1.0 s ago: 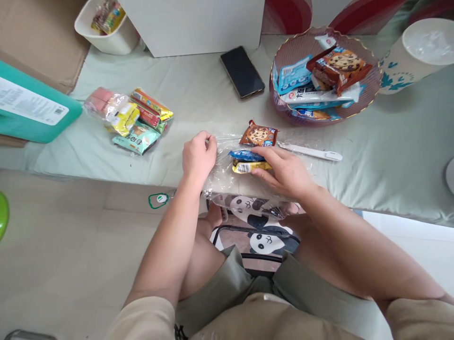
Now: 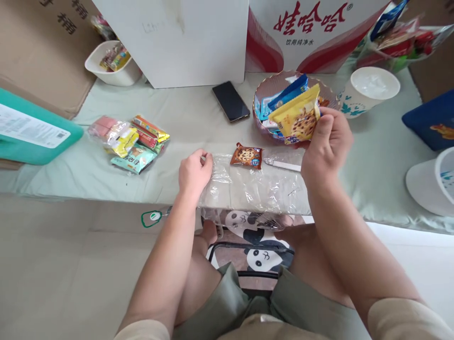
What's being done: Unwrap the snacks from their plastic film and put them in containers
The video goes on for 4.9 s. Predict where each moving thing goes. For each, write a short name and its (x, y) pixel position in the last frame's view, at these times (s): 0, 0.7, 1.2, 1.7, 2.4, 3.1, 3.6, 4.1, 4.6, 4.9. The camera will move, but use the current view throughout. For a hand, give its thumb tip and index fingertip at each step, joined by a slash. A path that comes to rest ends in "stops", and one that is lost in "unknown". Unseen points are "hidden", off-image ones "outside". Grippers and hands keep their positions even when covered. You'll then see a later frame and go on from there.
blue and yellow snack packets: (294, 111) (281, 121) (275, 118) (266, 114) stops
small brown cookie packet: (246, 156) (246, 156) (251, 156) (248, 158) (240, 154) (248, 143) (307, 95) (287, 79) stops
clear plastic film: (252, 187) (260, 186) (260, 186) (260, 186) (260, 186) (257, 187) (259, 182) stops
long white snack packet: (298, 110) (310, 92) (309, 92) (312, 90) stops
left hand: (208, 156)/(209, 161) (274, 154)/(277, 135) (260, 155)/(263, 144) (249, 155)/(252, 147) (226, 155)/(233, 144) (229, 156)/(235, 147) (229, 155)/(237, 148) (227, 158)/(235, 153) (231, 158)/(240, 153) (233, 157)/(241, 154)
right hand: (323, 118)/(304, 117) (284, 126)/(282, 119) (282, 125)/(283, 128) (271, 130)/(266, 133) (244, 168)/(236, 156) (256, 153)/(257, 140) (321, 87)/(308, 100) (311, 93)/(315, 104) (325, 111)/(321, 102) (315, 117)/(309, 106)

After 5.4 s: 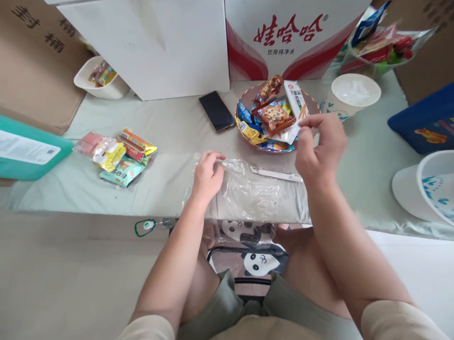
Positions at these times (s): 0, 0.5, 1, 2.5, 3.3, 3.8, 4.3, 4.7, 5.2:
clear plastic film: (248, 193) (237, 196) (235, 204) (240, 201) (231, 200) (256, 215) (236, 231) (236, 239) (256, 259)
left hand: (216, 165)/(225, 161) (200, 163)/(198, 156) (194, 155)/(193, 162) (179, 148)/(189, 153) (187, 153)/(189, 163) (203, 177)/(211, 192) (190, 187)/(193, 187) (184, 181)/(189, 189) (163, 200)/(184, 189)
right hand: (299, 132)/(290, 133) (272, 170)/(274, 163) (283, 163)/(284, 168) (317, 150)/(308, 160) (277, 179)/(289, 155) (310, 163)/(319, 146) (279, 198)/(287, 158) (301, 191)/(306, 181) (332, 201)/(344, 199)

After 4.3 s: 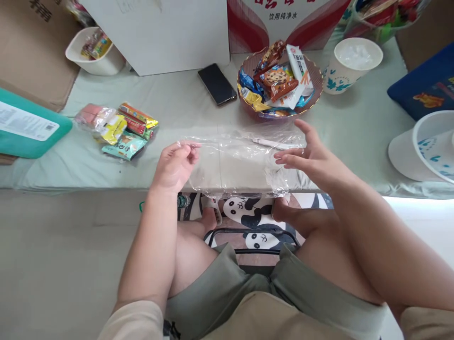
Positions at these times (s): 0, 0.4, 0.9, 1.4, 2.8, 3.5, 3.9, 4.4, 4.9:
clear plastic film: (241, 162) (242, 159) (264, 155) (245, 153) (243, 156) (246, 164) (246, 164) (243, 157) (237, 155)
left hand: (193, 145)/(196, 149) (186, 141)/(191, 153) (171, 138)/(188, 137) (194, 134)/(196, 124) (204, 166)/(195, 159) (212, 159)/(203, 142) (214, 174)/(214, 150) (210, 176)/(207, 160) (200, 149)/(198, 149)
right hand: (279, 158)/(287, 122) (301, 141)/(305, 132) (331, 134)/(342, 133) (290, 144)/(300, 115) (284, 154)/(285, 132) (255, 176)/(242, 173) (254, 183)/(243, 174) (238, 189)/(225, 181) (235, 175)/(228, 169)

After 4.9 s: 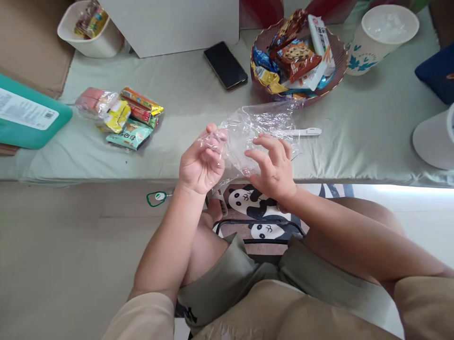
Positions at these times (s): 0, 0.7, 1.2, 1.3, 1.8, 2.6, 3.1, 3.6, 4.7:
clear plastic film: (254, 140) (297, 198) (287, 160) (287, 156) (284, 160) (275, 164) (270, 159) (271, 156) (272, 152)
left hand: (215, 133)/(212, 133) (265, 177)/(270, 160) (260, 179)/(256, 186) (262, 183)/(259, 183) (257, 183)/(245, 189) (277, 156)/(270, 142) (266, 145)/(254, 148) (255, 127)/(238, 154) (242, 119)/(239, 131)
right hand: (248, 163)/(243, 156) (303, 175)/(310, 182) (301, 163)/(311, 177) (302, 164)/(313, 176) (307, 160)/(319, 159) (288, 172)/(278, 174) (294, 144)/(287, 141) (287, 147)/(294, 153) (301, 131)/(304, 139)

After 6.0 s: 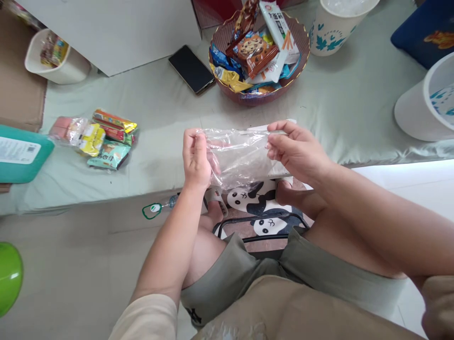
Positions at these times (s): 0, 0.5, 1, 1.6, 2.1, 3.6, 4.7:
clear plastic film: (238, 156) (241, 158) (234, 162) (247, 149) (249, 147) (255, 163) outside
left hand: (199, 130)/(205, 135) (207, 134)/(212, 137) (189, 122)/(202, 131) (227, 143)/(225, 146) (221, 147)/(217, 145) (243, 151)/(239, 151) (367, 8)/outside
right hand: (265, 132)/(272, 128) (265, 132)/(272, 129) (249, 153)/(256, 145) (255, 149)/(263, 148) (268, 136)/(268, 136) (261, 148)/(261, 148) (366, 53)/(360, 65)

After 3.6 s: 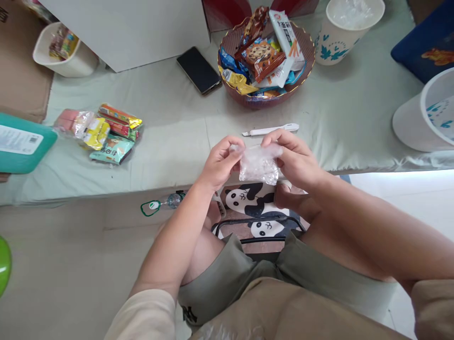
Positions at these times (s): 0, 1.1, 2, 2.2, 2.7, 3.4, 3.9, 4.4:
clear plastic film: (258, 163) (389, 2) (351, 15) stops
wrapped red and orange snack bundle: (120, 122) (120, 122) (120, 122) (120, 122) (120, 122) (119, 123) (173, 121) (205, 117)
left hand: (247, 151)/(242, 151) (370, 23)/(372, 8) outside outside (173, 133)/(187, 130) (102, 145)/(104, 169) (149, 132)/(161, 144) (211, 108)/(198, 110)
right hand: (265, 149)/(264, 149) (367, 64)/(361, 75) (381, 73)/(371, 82) (354, 79)/(348, 85) (215, 142)/(210, 140) (122, 136)/(118, 116) (175, 126)/(169, 136) (254, 129)/(247, 122)

